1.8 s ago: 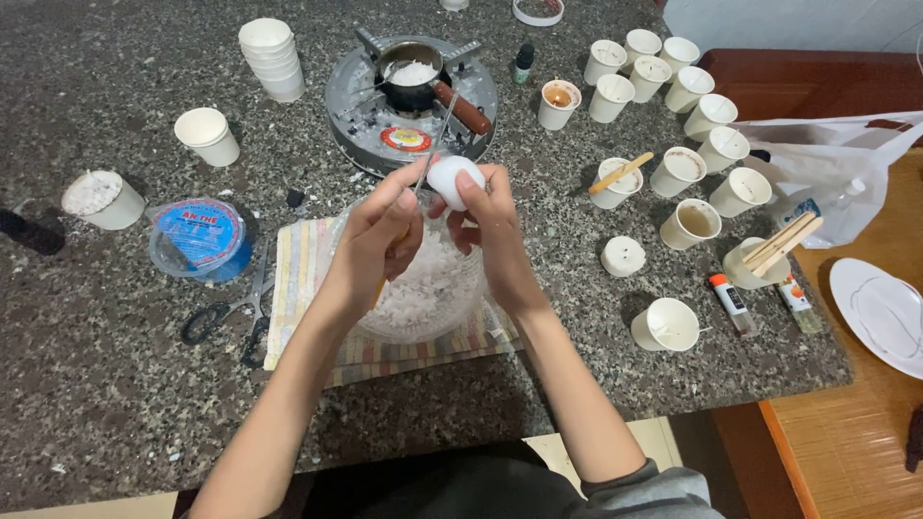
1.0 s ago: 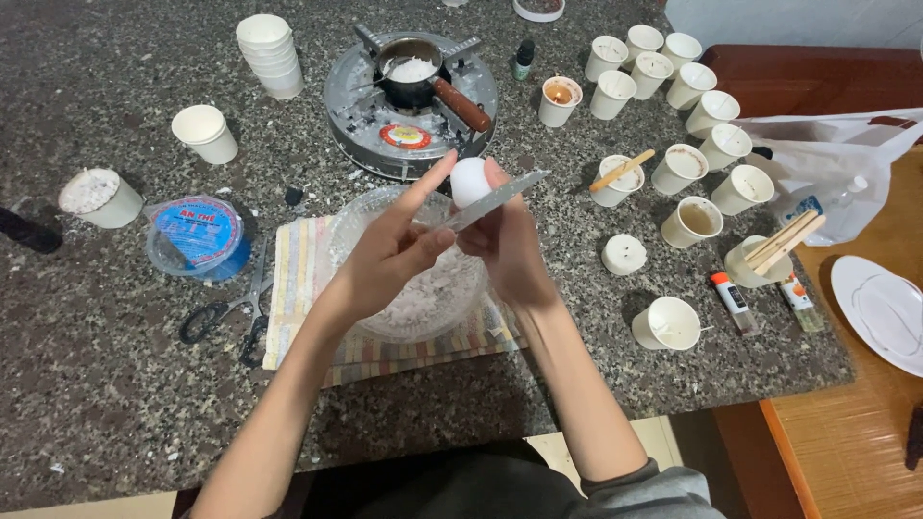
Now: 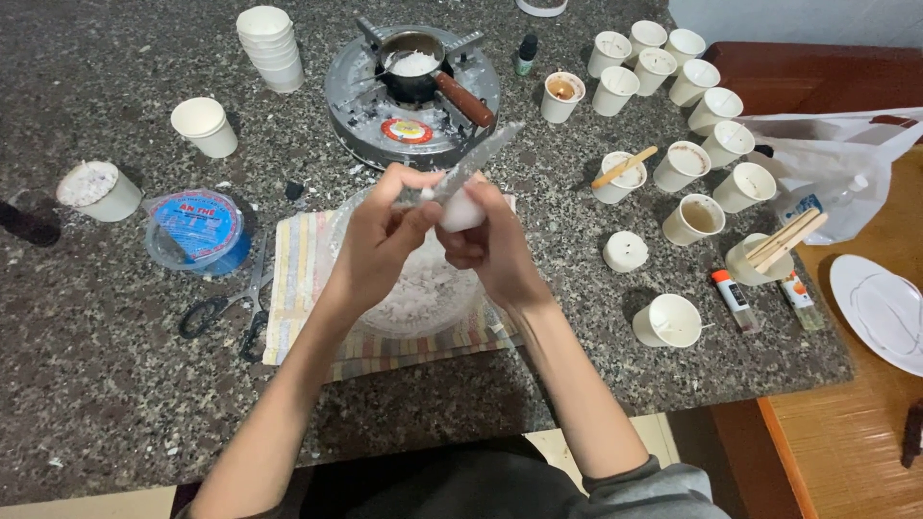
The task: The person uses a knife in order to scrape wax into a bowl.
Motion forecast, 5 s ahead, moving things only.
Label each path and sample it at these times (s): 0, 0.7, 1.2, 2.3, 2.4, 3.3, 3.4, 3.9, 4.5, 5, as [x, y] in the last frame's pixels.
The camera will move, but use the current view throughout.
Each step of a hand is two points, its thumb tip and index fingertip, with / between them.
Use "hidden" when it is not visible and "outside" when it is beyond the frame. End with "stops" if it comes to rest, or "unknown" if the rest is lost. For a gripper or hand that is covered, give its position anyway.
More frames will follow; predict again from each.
knife with orange handle: [438, 195] [461, 221] [449, 209] [452, 217] [448, 211] [454, 216] [452, 216] [450, 207] [466, 230] [469, 231]
white wax lump: [460, 205] [475, 194] [464, 206] [470, 202] [467, 206] [474, 204] [472, 208] [470, 207] [475, 200] [478, 199]
left hand: [437, 200]/[444, 183] [458, 227]/[462, 169] [446, 213]/[451, 187] [450, 219]/[458, 179] [445, 214]/[457, 182] [453, 221]/[461, 179] [449, 219]/[460, 181] [449, 211]/[458, 180] [463, 239]/[464, 179] [469, 241]/[466, 171]
right hand: [467, 172]/[441, 218] [487, 165]/[463, 212] [467, 172]/[458, 224] [469, 172]/[453, 214] [463, 175]/[452, 216] [463, 197]/[463, 214] [462, 197]/[457, 219] [466, 185]/[452, 215] [490, 159]/[463, 194] [497, 162]/[466, 193]

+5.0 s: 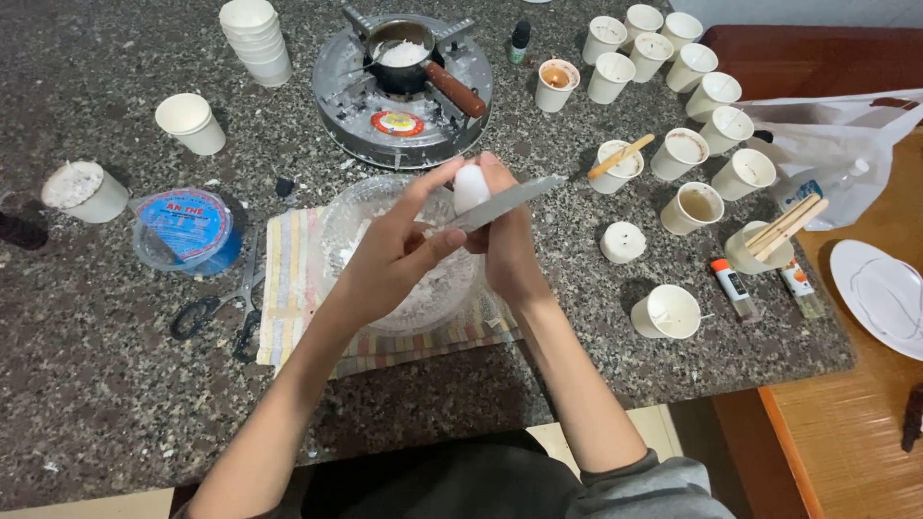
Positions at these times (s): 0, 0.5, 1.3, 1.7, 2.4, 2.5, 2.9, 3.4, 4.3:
knife with orange handle: [461, 223] [453, 211] [463, 222] [447, 206] [448, 211] [446, 206] [446, 208] [436, 197] [439, 192]
white wax lump: [470, 190] [458, 201] [463, 196] [450, 215] [467, 196] [465, 201] [464, 201] [457, 212] [457, 205]
left hand: [461, 233]/[458, 162] [450, 219]/[452, 174] [465, 230]/[461, 185] [446, 211]/[441, 200] [452, 219]/[457, 177] [448, 213]/[452, 181] [445, 215]/[458, 175] [431, 203]/[447, 183] [427, 200]/[450, 178]
right hand: [489, 152]/[458, 185] [466, 160]/[442, 205] [473, 177]/[450, 206] [443, 186]/[431, 222] [469, 167]/[458, 198] [464, 173]/[457, 198] [465, 163]/[457, 193] [463, 176]/[453, 196] [467, 165]/[433, 174]

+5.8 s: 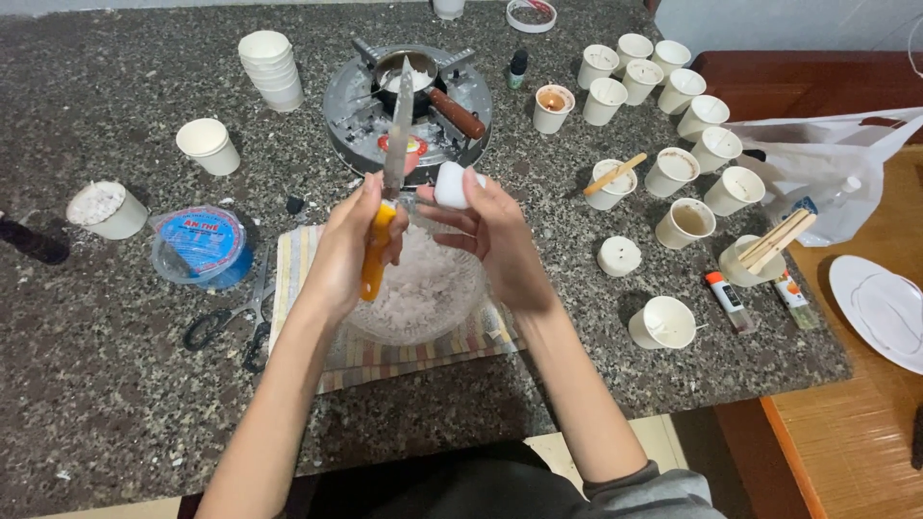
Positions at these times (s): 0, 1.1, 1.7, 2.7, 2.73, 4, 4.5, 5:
knife with orange handle: [391, 185] [414, 188] [423, 196] [430, 207] [430, 207] [412, 195] [423, 204] [411, 194]
white wax lump: [454, 186] [437, 167] [441, 170] [441, 183] [441, 183] [438, 186] [441, 187] [431, 198]
left hand: [371, 178]/[414, 167] [406, 205]/[414, 156] [419, 209]/[418, 170] [425, 216]/[424, 172] [425, 215]/[423, 173] [405, 209]/[425, 179] [415, 214]/[429, 184] [397, 201]/[423, 205]
right hand: [467, 164]/[441, 181] [430, 167]/[417, 169] [441, 168]/[431, 171] [459, 174]/[436, 169] [458, 175]/[435, 169] [442, 186]/[437, 179] [435, 199]/[447, 190] [433, 200]/[432, 193]

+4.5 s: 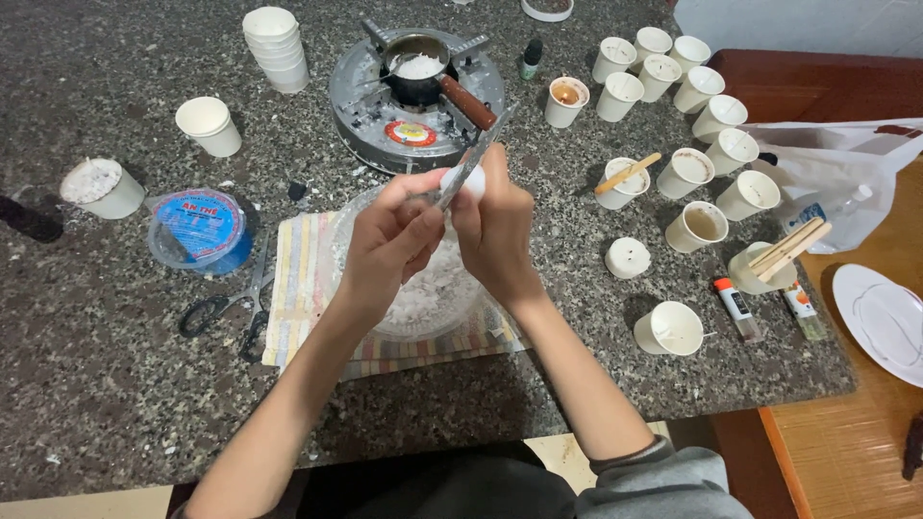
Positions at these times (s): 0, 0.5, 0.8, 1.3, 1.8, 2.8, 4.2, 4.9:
knife with orange handle: [443, 199] [431, 189] [442, 198] [428, 187] [446, 200] [457, 216] [436, 200] [449, 211]
white wax lump: [463, 183] [454, 194] [468, 184] [455, 192] [466, 191] [469, 184] [454, 205] [460, 203]
left hand: [435, 209]/[449, 179] [417, 196]/[443, 200] [432, 205]/[453, 174] [417, 194]/[441, 195] [439, 208]/[453, 181] [457, 227]/[451, 162] [435, 207]/[443, 180] [447, 219]/[447, 185]
right hand: [459, 195]/[468, 185] [458, 197]/[453, 188] [490, 178]/[469, 179] [475, 176]/[453, 166] [495, 176]/[475, 174] [491, 145]/[444, 202] [464, 164]/[435, 208] [466, 157]/[449, 203]

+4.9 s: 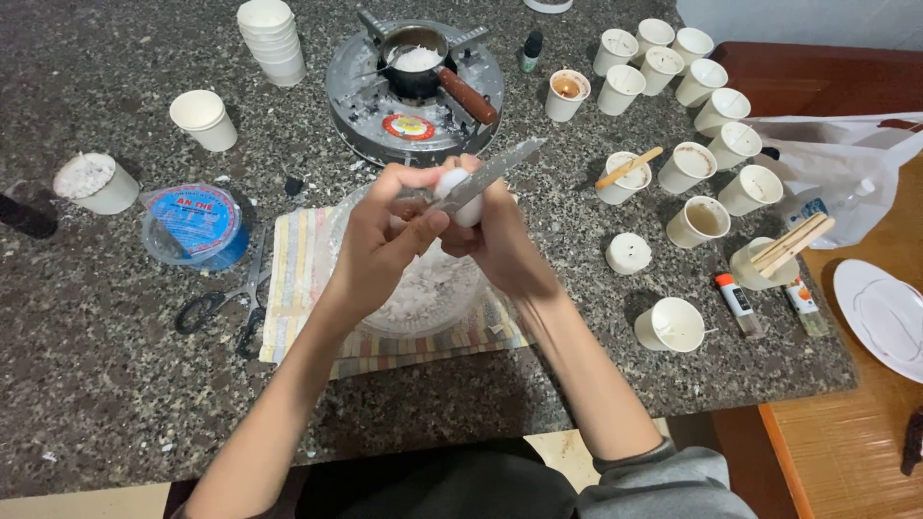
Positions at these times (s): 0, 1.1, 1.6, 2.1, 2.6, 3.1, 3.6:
knife with orange handle: [447, 205] [462, 218] [454, 212] [444, 204] [419, 181] [396, 163] [387, 161]
white wax lump: [459, 196] [460, 189] [449, 194] [443, 204] [464, 177] [472, 153] [458, 171]
left hand: [446, 212]/[445, 178] [463, 226]/[455, 167] [451, 221]/[443, 182] [441, 210]/[437, 193] [435, 211]/[435, 192] [419, 186]/[428, 151] [404, 182]/[403, 133]
right hand: [465, 150]/[448, 196] [477, 149]/[444, 184] [464, 153]/[434, 201] [470, 164]/[436, 197] [479, 138]/[438, 162] [440, 160]/[481, 136] [474, 141]/[439, 167]

